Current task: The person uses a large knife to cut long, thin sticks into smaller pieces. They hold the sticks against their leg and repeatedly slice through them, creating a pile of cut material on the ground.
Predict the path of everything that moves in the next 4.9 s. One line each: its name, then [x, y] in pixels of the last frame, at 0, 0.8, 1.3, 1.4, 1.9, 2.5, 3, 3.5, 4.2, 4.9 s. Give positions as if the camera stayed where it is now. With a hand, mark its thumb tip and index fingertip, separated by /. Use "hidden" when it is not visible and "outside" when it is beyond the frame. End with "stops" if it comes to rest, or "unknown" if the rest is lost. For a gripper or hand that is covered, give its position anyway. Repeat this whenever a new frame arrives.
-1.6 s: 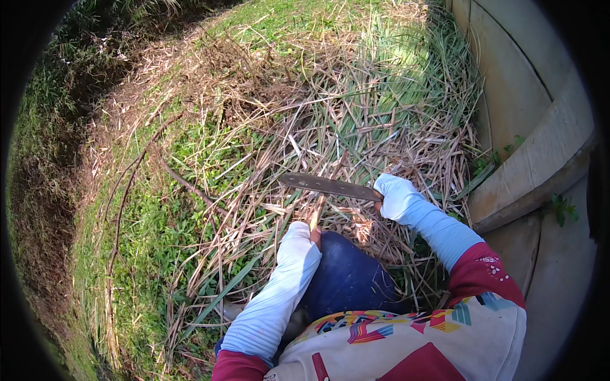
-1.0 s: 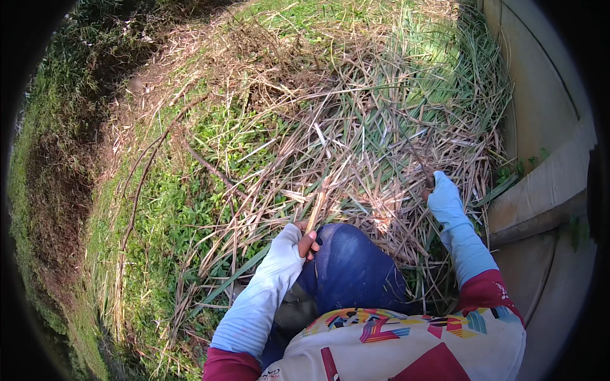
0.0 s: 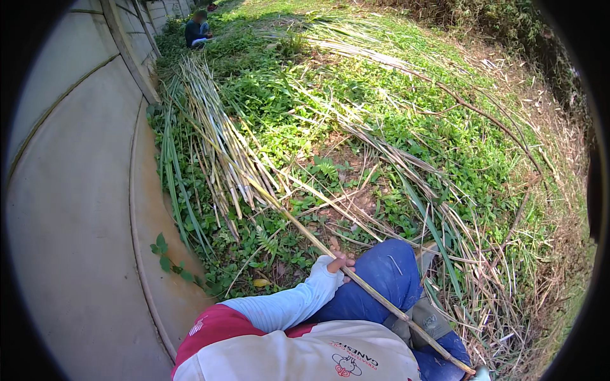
yellowish peeled cane stalk: [319, 245] [236, 141] [224, 148] [217, 139] [250, 127] [250, 127] [250, 127] [250, 127] hidden hidden
long cane stalk with dry leaves: [419, 181] [419, 181] [419, 181] [419, 181] [419, 181] [434, 194] [412, 197] [452, 235] [524, 283] [521, 298]
left hand: [344, 253]/[343, 256] [287, 169]/[293, 171] [250, 202]/[249, 211] [238, 191]/[240, 200] [267, 165]/[257, 165] [430, 206]/[427, 204] [414, 218]/[425, 204] [381, 182]/[384, 168] [397, 188]/[394, 179] [369, 130]/[363, 124]
right hand: [474, 370]/[477, 373] [353, 281]/[361, 255] [402, 323]/[413, 309] [401, 321]/[412, 307] [395, 322]/[409, 310] [474, 249]/[478, 244] [468, 286]/[471, 288] [512, 324]/[517, 318] [535, 303]/[536, 297] [533, 333]/[535, 336]

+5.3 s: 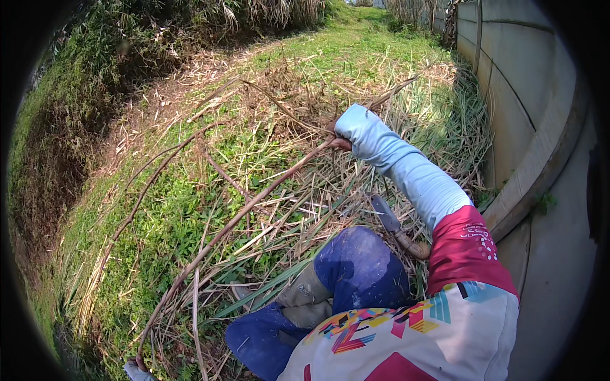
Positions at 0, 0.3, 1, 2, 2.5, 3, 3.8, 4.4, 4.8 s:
long cane stalk with dry leaves: [255, 200] [267, 205] [302, 221] [326, 199] [334, 207] [326, 197] [331, 210] [324, 222] [313, 225]
left hand: [131, 349]/[129, 352] [136, 349]/[134, 351] [187, 351]/[183, 349] [322, 213]/[319, 217] [321, 213]/[320, 218] [312, 211]/[310, 209] [323, 222]/[321, 226] [314, 234]/[311, 242] [309, 230]/[309, 231]
right hand: [333, 143]/[338, 135] [363, 128]/[374, 124] [363, 127]/[373, 135] [367, 209]/[369, 209] [352, 254]/[357, 252] [420, 174]/[430, 150] [364, 176]/[365, 165] [385, 161]/[390, 146] [369, 154]/[386, 150]

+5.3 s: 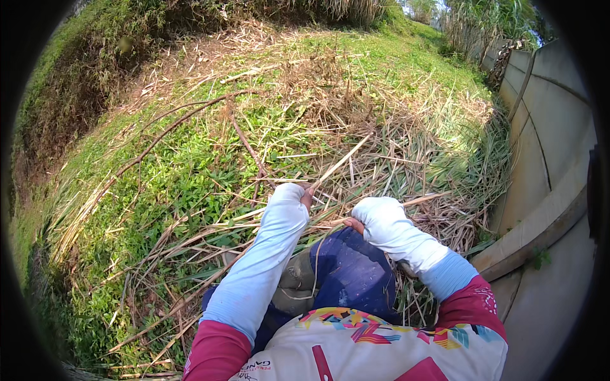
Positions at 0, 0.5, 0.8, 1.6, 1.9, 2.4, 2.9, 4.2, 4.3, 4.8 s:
long cane stalk with dry leaves: [300, 197] [270, 237] [263, 242] [264, 284] [209, 312] [205, 308] [174, 305] [325, 79] [388, 101] [418, 183]
left hand: [309, 190]/[307, 192] [323, 211]/[316, 214] [324, 212]/[318, 213] [333, 250]/[332, 258] [318, 235]/[326, 249] [325, 249]/[323, 244] [308, 243]/[298, 232] [292, 208]/[279, 167] [316, 232]/[307, 192] [326, 290]/[325, 271]
right hand: [355, 216]/[367, 215] [337, 208]/[353, 198] [334, 209]/[339, 213] [350, 240]/[361, 235] [342, 226]/[329, 240] [366, 208]/[355, 217] [393, 186]/[395, 181] [404, 223]/[403, 218] [414, 225]/[409, 228] [386, 226]/[380, 230]

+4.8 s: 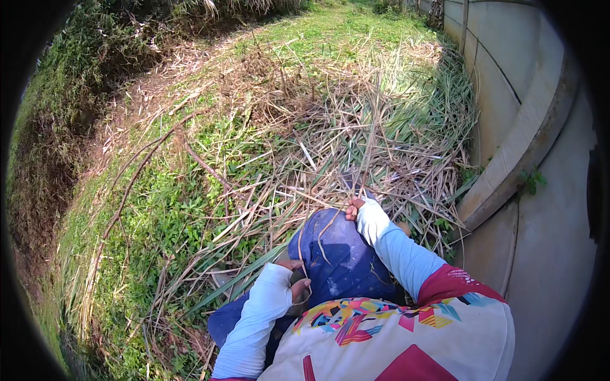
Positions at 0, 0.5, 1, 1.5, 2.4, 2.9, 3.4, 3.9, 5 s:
large knife with wooden handle: [356, 189] [356, 189] [356, 189] [356, 189] [356, 189] [356, 189] [356, 189] [368, 202] [386, 182]
long cane stalk with dry leaves: [370, 143] [339, 170] [337, 175] [310, 184] [248, 228] [258, 227] [260, 227] [268, 217] [298, 206]
left hand: [306, 282]/[298, 264] [319, 225]/[324, 226] [310, 233]/[310, 228] [265, 263]/[271, 250] [218, 287]/[215, 281] [220, 289]/[204, 282] [212, 285]/[208, 278] [230, 274]/[233, 268] [267, 277]/[266, 268]
right hand: [353, 197]/[348, 202] [318, 223]/[316, 233] [339, 218]/[341, 208] [281, 252]/[275, 249] [227, 282]/[212, 281] [219, 280]/[207, 279] [339, 121]/[334, 120] [377, 213]/[378, 213] [403, 210]/[407, 196]

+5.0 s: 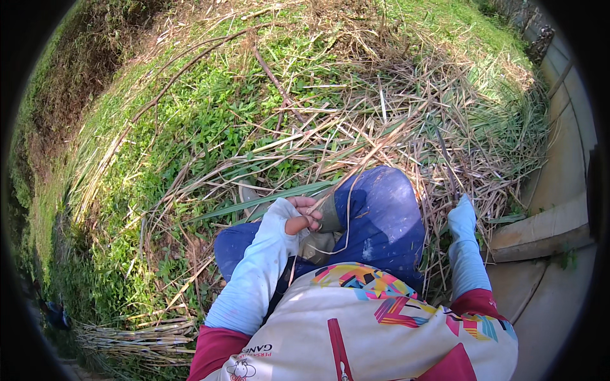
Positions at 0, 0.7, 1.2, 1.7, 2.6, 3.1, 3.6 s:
large knife with wooden handle: [451, 173] [380, 209] [384, 197] [362, 203] [457, 172] [398, 182] [429, 154]
long cane stalk with dry leaves: [374, 152] [370, 156] [372, 160] [382, 155] [409, 141] [417, 150] [398, 163]
left hand: [309, 214]/[310, 203] [311, 195]/[307, 197] [317, 211]/[316, 208] [326, 214]/[325, 215] [362, 191]/[362, 193] [366, 202]/[367, 202] [352, 222]/[356, 213]
right hand: [451, 208]/[461, 197] [419, 218]/[427, 216] [420, 208]/[432, 211] [407, 215]/[413, 214] [435, 212]/[446, 204] [428, 206]/[429, 200] [435, 186]/[436, 184]

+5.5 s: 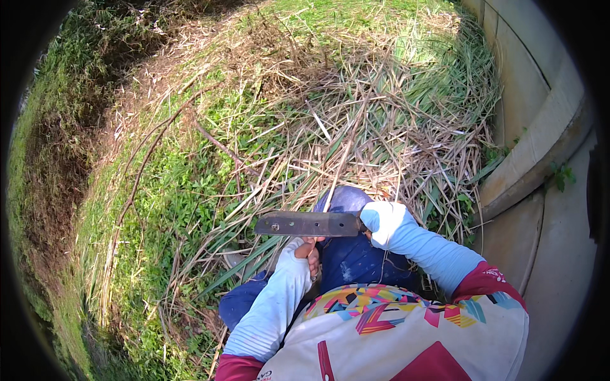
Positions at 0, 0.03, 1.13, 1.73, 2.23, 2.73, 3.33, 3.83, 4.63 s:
large knife with wooden handle: [321, 224] [322, 221] [403, 142] [370, 153] [326, 225] [366, 149] [404, 136] [377, 176] [324, 218]
long cane stalk with dry leaves: [340, 167] [339, 167] [343, 192] [340, 199] [330, 191] [330, 199] [331, 209] [328, 210] [336, 187]
left hand: [312, 240]/[319, 238] [311, 241]/[319, 240] [299, 279]/[310, 281] [293, 291]/[297, 286] [287, 287]/[290, 281] [280, 296]/[282, 289] [272, 305]/[274, 299] [286, 315]/[292, 283] [321, 220]/[320, 230]
right hand: [370, 228]/[370, 219] [370, 227]/[370, 217] [410, 158]/[410, 154] [401, 175]/[403, 171] [372, 230]/[367, 216] [398, 178]/[400, 172] [419, 161]/[421, 159] [402, 200]/[407, 194] [372, 233]/[366, 217]

